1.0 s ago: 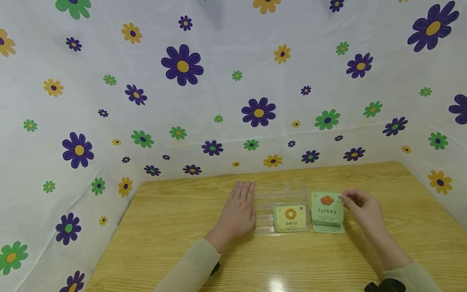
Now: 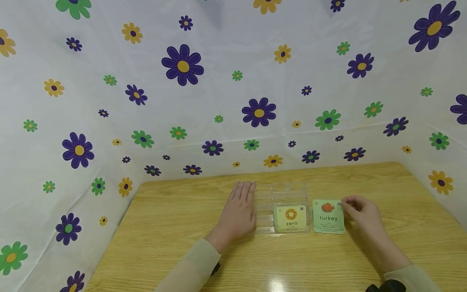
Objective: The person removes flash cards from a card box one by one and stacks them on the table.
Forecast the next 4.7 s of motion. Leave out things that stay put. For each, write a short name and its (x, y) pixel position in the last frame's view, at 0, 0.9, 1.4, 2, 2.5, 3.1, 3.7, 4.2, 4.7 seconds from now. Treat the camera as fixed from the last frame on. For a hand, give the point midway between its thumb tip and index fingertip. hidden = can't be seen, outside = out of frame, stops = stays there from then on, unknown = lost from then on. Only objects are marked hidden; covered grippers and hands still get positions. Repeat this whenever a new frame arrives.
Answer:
green turkey flash card: (328, 214) (325, 211) (325, 214) (320, 221) stops
right hand: (327, 199) (326, 200) (326, 200) (328, 198) (327, 196) (323, 196) (318, 195) (312, 196) (307, 196)

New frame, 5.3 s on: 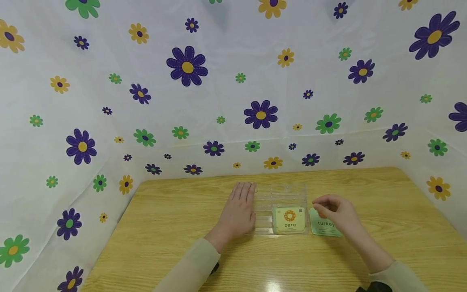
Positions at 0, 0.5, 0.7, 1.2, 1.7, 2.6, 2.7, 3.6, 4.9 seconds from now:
right hand: (301, 201) (293, 202) (290, 201) (290, 202) (290, 202) (290, 206) (290, 206) (290, 205) (291, 202)

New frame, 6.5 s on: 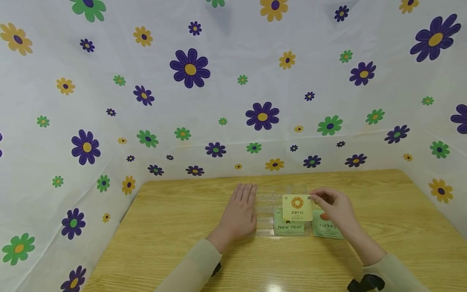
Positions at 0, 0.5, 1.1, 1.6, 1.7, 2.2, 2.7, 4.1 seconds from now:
yellow zero flash card: (298, 208) (302, 206) (311, 204) (315, 203) (316, 203) (321, 202) (326, 205) (328, 218)
right hand: (299, 193) (303, 191) (312, 189) (316, 189) (318, 189) (323, 188) (327, 190) (326, 201)

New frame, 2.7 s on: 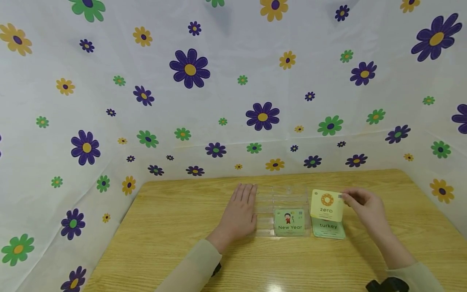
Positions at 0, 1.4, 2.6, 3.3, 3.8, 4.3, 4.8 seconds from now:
yellow zero flash card: (327, 205) (328, 219) (328, 221) (328, 221) (325, 224) stops
right hand: (328, 190) (326, 201) (326, 203) (326, 204) (327, 202) (326, 201) (324, 199)

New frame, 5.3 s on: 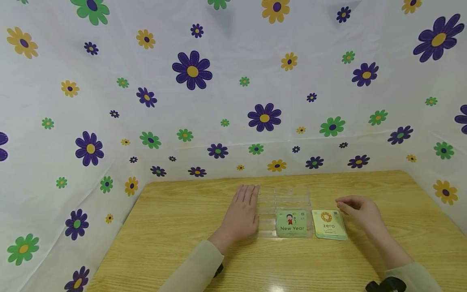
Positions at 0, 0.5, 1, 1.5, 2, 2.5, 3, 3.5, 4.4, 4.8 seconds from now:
right hand: (324, 199) (320, 199) (314, 201) (308, 203) (304, 204) (299, 206) (296, 208) (295, 208) stops

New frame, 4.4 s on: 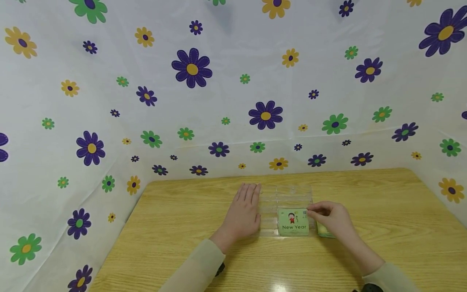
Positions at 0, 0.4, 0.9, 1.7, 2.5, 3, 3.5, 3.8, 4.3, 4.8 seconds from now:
green New Year flash card: (293, 222) (293, 222) (294, 221) (296, 220) (298, 217) (299, 215) (300, 213) (300, 211) (301, 209) (305, 208)
right hand: (296, 208) (295, 209) (295, 208) (297, 206) (299, 202) (300, 200) (301, 199) (301, 197) (303, 195) (306, 193)

